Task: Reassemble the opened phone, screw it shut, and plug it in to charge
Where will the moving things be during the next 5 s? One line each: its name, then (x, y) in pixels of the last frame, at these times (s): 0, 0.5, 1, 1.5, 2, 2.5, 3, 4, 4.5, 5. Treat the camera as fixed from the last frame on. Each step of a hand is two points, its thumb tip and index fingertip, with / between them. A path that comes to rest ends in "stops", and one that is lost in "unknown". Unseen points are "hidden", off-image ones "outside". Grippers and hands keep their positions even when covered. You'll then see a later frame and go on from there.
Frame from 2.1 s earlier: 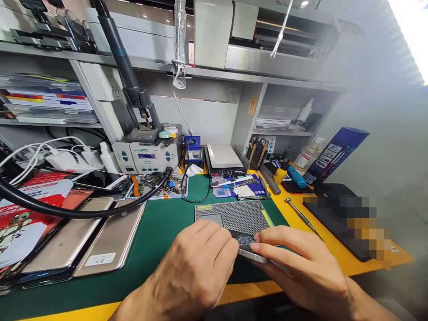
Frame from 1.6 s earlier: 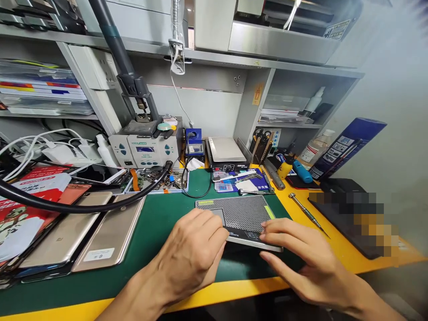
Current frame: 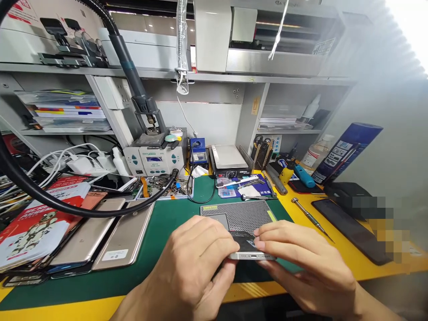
silver smartphone: (246, 246) (242, 255) (241, 255) (216, 253) (186, 226) (186, 234) (186, 244) (212, 218) stops
left hand: (228, 255)/(240, 261) (235, 265)/(241, 265) (235, 269)/(244, 262) (208, 264)/(218, 254) (184, 248)/(195, 241) unknown
right hand: (268, 256)/(258, 251) (270, 268)/(257, 269) (266, 272)/(252, 270) (245, 240)/(237, 222) (206, 204)/(209, 203) (204, 204)/(207, 201) (194, 193)/(200, 196) (232, 208)/(229, 215) stops

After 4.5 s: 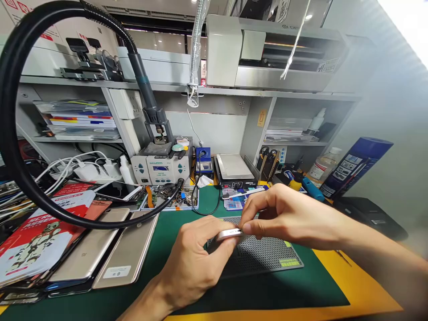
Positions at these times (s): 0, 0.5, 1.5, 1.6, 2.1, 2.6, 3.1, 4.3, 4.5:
silver smartphone: (225, 239) (225, 237) (226, 237) (230, 233) (233, 234) (231, 231) (234, 231) (234, 237) (234, 238)
left hand: (233, 233)/(244, 243) (235, 232)/(246, 241) (238, 234)/(244, 240) (239, 232)/(245, 236) (240, 229)/(240, 225) stops
right hand: (244, 229)/(244, 236) (243, 226)/(244, 234) (251, 229)/(244, 230) (250, 227)/(244, 227) (252, 219)/(245, 220) (258, 218)/(261, 215) (264, 207)/(266, 204) (283, 196)/(282, 192) (277, 209)/(277, 206)

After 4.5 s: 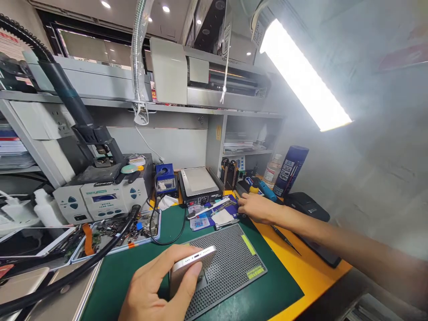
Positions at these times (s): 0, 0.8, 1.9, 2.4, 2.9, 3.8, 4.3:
dark gray precision screwdriver: hidden (239, 187) (213, 213) (208, 216) (204, 214) (205, 212) (206, 211)
left hand: (197, 263)/(200, 257) (193, 265)/(203, 251) (196, 262)/(204, 251) (196, 263)/(204, 253) (194, 258)/(202, 248) stops
right hand: (242, 217)/(241, 214) (242, 176)/(243, 171) (216, 218)/(219, 176) (207, 232)/(198, 186) (202, 230)/(190, 203) (196, 237)/(193, 203) (198, 234)/(192, 202)

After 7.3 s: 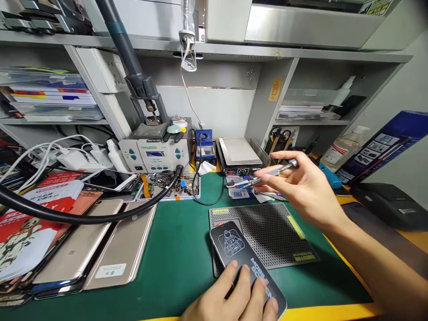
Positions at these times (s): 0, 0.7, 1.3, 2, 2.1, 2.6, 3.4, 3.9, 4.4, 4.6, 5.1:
dark gray precision screwdriver: (269, 175) (260, 184) (266, 185) (267, 184) (269, 185) (267, 190) (265, 195) stops
left hand: (269, 308)/(274, 301) (257, 292)/(261, 290) (207, 196)/(208, 201) (209, 197)/(211, 201) (213, 197)/(214, 200) (237, 212)/(230, 215) (237, 223)/(230, 225) (234, 224)/(228, 225) stops
right hand: (264, 174)/(274, 157) (254, 182)/(262, 170) (259, 182)/(267, 169) (262, 182)/(271, 170) (263, 182)/(272, 169) (268, 184)/(271, 171) (267, 191)/(266, 175) (263, 194)/(265, 176) stops

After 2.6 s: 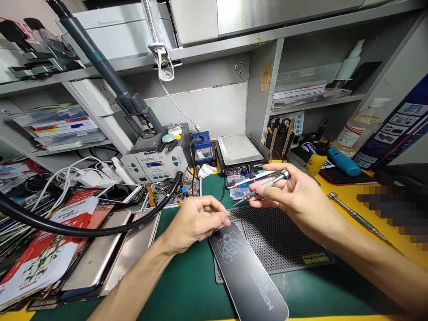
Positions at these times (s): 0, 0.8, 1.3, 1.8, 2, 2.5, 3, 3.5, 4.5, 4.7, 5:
silver smartphone: (246, 272) (246, 272) (246, 272) (246, 272) (246, 272) (246, 272) (246, 272) (248, 274) (230, 233) (229, 226) (228, 223)
dark gray precision screwdriver: (259, 190) (256, 196) (255, 197) (256, 198) (255, 198) (256, 198) (257, 198) (261, 191) (296, 141) (277, 143) (256, 164)
left hand: (229, 216)/(225, 219) (233, 227)/(227, 229) (231, 228)/(226, 229) (229, 229)/(227, 229) (229, 230)/(226, 229) (229, 228)/(227, 227) (227, 229)/(225, 226) (233, 301)/(245, 293) (208, 240)/(217, 228) (208, 231)/(215, 218) (209, 229)/(215, 212)
right hand: (257, 184)/(264, 169) (254, 192)/(258, 173) (251, 196)/(256, 175) (251, 198)/(257, 176) (251, 199)/(256, 179) (251, 199)/(257, 178) (251, 198)/(256, 176) (255, 190)/(261, 170) (289, 140)/(298, 97) unknown

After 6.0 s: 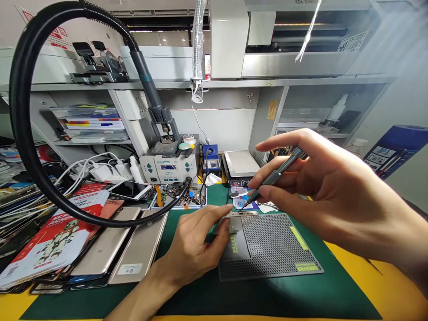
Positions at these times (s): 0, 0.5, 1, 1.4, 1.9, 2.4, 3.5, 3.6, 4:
dark gray precision screwdriver: (272, 178) (273, 179) (271, 181) (272, 181) (272, 180) (273, 180) (259, 183) stops
left hand: (225, 222)/(234, 210) (226, 222)/(233, 209) (232, 221)/(237, 209) (233, 220)/(237, 214) (237, 218)/(238, 217) stops
right hand: (264, 192)/(261, 156) (264, 196)/(256, 157) (267, 194)/(254, 157) stops

